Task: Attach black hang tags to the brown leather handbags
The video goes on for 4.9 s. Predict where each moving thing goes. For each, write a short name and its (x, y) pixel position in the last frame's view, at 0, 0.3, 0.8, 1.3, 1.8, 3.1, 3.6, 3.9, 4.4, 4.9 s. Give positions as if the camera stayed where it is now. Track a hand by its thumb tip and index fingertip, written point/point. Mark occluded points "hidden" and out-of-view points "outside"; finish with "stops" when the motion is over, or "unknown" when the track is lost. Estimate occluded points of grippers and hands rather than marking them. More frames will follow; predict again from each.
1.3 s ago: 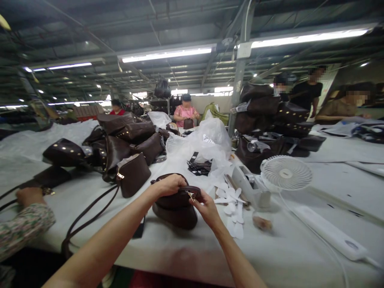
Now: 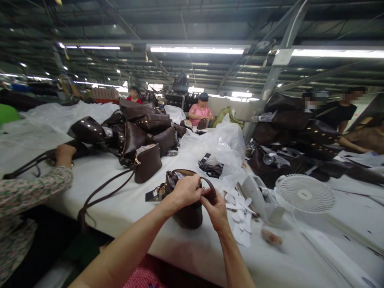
brown leather handbag with hang tag: (187, 204) (187, 204) (186, 204) (187, 204) (189, 203) (208, 223) (206, 212) (206, 211) (204, 213) (212, 215)
left hand: (202, 189)/(200, 186) (203, 190)/(198, 193) (198, 189)/(198, 192) (198, 188)/(200, 193) (197, 188)/(195, 190) (204, 196)/(202, 203) (200, 203)/(202, 191) (198, 214)/(199, 191) (194, 211)/(202, 208) (211, 224)/(213, 220)
right hand: (200, 195)/(203, 194) (199, 200)/(205, 193) (198, 197)/(206, 191) (193, 195)/(199, 187) (198, 194)/(199, 192) (229, 209)/(229, 207) (230, 203)/(229, 198) (231, 199)/(237, 193) (220, 202)/(218, 197) (224, 198)/(223, 202)

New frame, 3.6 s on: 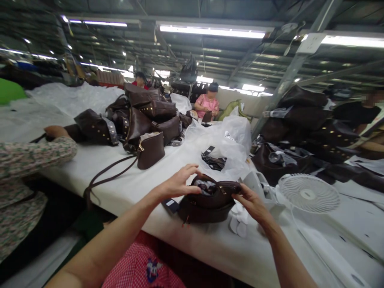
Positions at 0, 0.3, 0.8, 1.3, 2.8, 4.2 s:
brown leather handbag with hang tag: (206, 202) (206, 201) (204, 203) (212, 205) (221, 204) (221, 205)
brown leather handbag with long strap: (151, 150) (151, 150) (151, 150) (151, 150) (151, 150) (221, 138)
left hand: (201, 193)/(204, 182) (198, 203)/(201, 181) (194, 199)/(202, 198) (210, 213)/(212, 209) (216, 206)/(223, 192) (232, 123)/(226, 124)
right hand: (231, 195)/(229, 191) (232, 192)/(238, 187) (221, 193)/(220, 188) (225, 190)/(223, 194) (221, 199)/(225, 191) (209, 211)/(212, 202)

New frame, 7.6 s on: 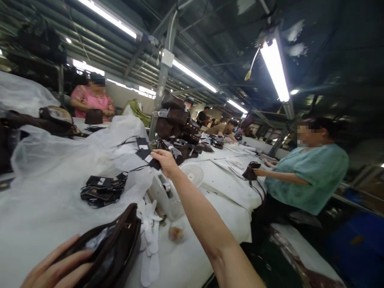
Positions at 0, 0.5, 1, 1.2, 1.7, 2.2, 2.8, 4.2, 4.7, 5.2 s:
brown leather handbag with hang tag: hidden hidden (105, 262) outside outside outside outside outside outside outside

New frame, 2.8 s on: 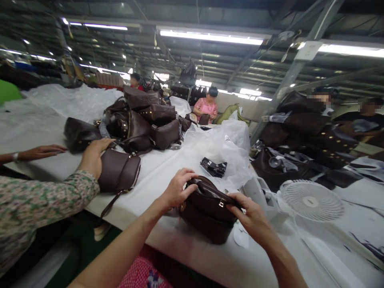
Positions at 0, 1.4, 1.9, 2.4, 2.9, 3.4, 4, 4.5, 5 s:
brown leather handbag with hang tag: (208, 212) (220, 219) (228, 218) (234, 224) (239, 225) (224, 224) (221, 226) (219, 228) (237, 234)
white paper strip: hidden hidden hidden hidden (262, 240) (258, 240) (249, 204) hidden hidden
left hand: (196, 188)/(201, 179) (217, 217)/(214, 198) (220, 216)/(224, 205) (233, 234)/(240, 223) (233, 231)/(237, 221) (230, 222)/(239, 214) (234, 217)/(236, 217) (232, 213)/(231, 217) (210, 190)/(210, 198)
right hand: (229, 206)/(225, 203) (205, 198)/(206, 208) (258, 213)/(252, 215) (266, 217)/(253, 212) (260, 206)/(266, 218) (239, 206)/(242, 218) (238, 215)/(238, 223) (236, 223)/(239, 226) (260, 237)/(263, 237)

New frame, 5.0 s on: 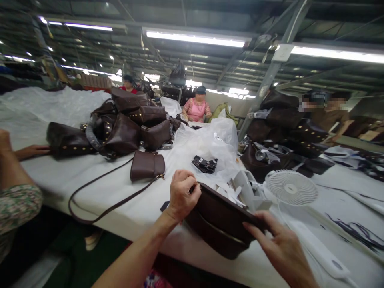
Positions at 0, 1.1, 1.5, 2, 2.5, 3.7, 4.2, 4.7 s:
brown leather handbag with hang tag: (221, 222) (210, 215) (213, 215) (218, 217) (217, 216) hidden hidden hidden
brown leather handbag with long strap: (148, 166) (148, 166) (148, 166) (148, 166) (148, 166) (148, 166) (148, 167) (157, 184)
left hand: (196, 184)/(196, 191) (201, 214)/(212, 204) (211, 221)/(220, 208) (225, 235)/(220, 212) (218, 227)/(219, 214) (170, 192)/(173, 177) (141, 163)/(136, 164) (144, 173)/(146, 175)
right hand: (241, 222)/(245, 223) (214, 208)/(209, 208) (216, 207)/(216, 214) (221, 211)/(225, 216) (211, 215)/(214, 220) unknown

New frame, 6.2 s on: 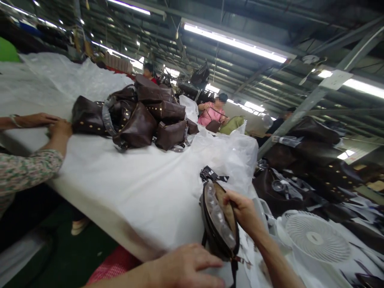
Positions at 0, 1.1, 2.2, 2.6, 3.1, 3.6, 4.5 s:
brown leather handbag with long strap: (220, 220) (206, 208) (224, 255) (224, 255) (207, 238) (212, 224) (210, 223)
black hang tag: hidden (207, 177) (252, 200) (209, 266) (193, 241) (208, 183) (208, 182)
left hand: outside (196, 222)/(202, 217) (240, 244)/(235, 226) (204, 265)/(199, 274) (186, 200)/(187, 212) (192, 193)/(196, 196) (192, 194)/(192, 197)
right hand: (229, 203)/(227, 206) (210, 181)/(209, 182) (267, 199)/(264, 188) (240, 268)/(243, 234) (195, 226)/(193, 234) (206, 178)/(208, 183) (212, 175)/(211, 181)

